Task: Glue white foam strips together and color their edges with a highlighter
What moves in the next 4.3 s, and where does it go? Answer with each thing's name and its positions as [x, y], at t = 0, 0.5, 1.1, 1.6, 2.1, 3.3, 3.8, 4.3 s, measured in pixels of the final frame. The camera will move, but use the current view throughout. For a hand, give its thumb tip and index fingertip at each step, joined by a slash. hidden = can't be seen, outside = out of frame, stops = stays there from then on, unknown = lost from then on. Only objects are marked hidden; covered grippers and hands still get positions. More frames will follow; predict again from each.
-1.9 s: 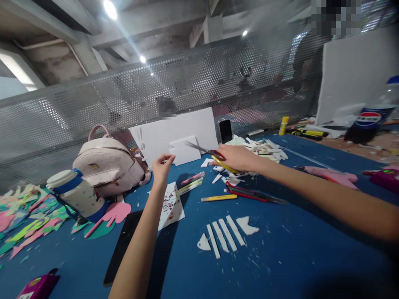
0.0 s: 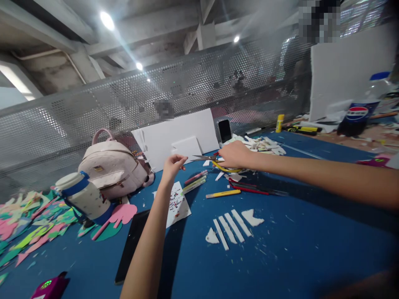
scissors with red and yellow handles: [215, 160] [215, 160] [214, 159] [215, 159] [219, 160] [210, 147] [214, 161] [207, 163]
tiny white foam piece: [186, 158] [187, 164] [189, 166] [188, 167] [186, 165] [181, 165] [184, 165] [186, 165]
left hand: [186, 156]/[186, 156] [186, 161]/[186, 162] [187, 163]/[188, 164] [188, 164]/[188, 165] [186, 163]/[186, 162] [182, 162]/[182, 162] [184, 162]/[184, 161] [188, 164]/[188, 163]

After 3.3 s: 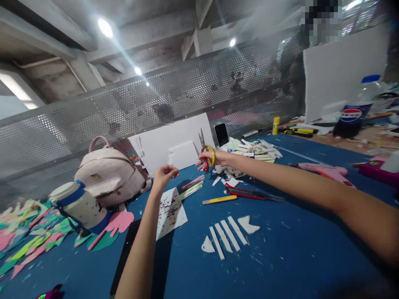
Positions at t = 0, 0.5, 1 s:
scissors with red and yellow handles: [206, 153] [208, 168] [203, 168]
right hand: [193, 157]/[192, 159] [203, 177]/[203, 180] [198, 178]/[199, 178]

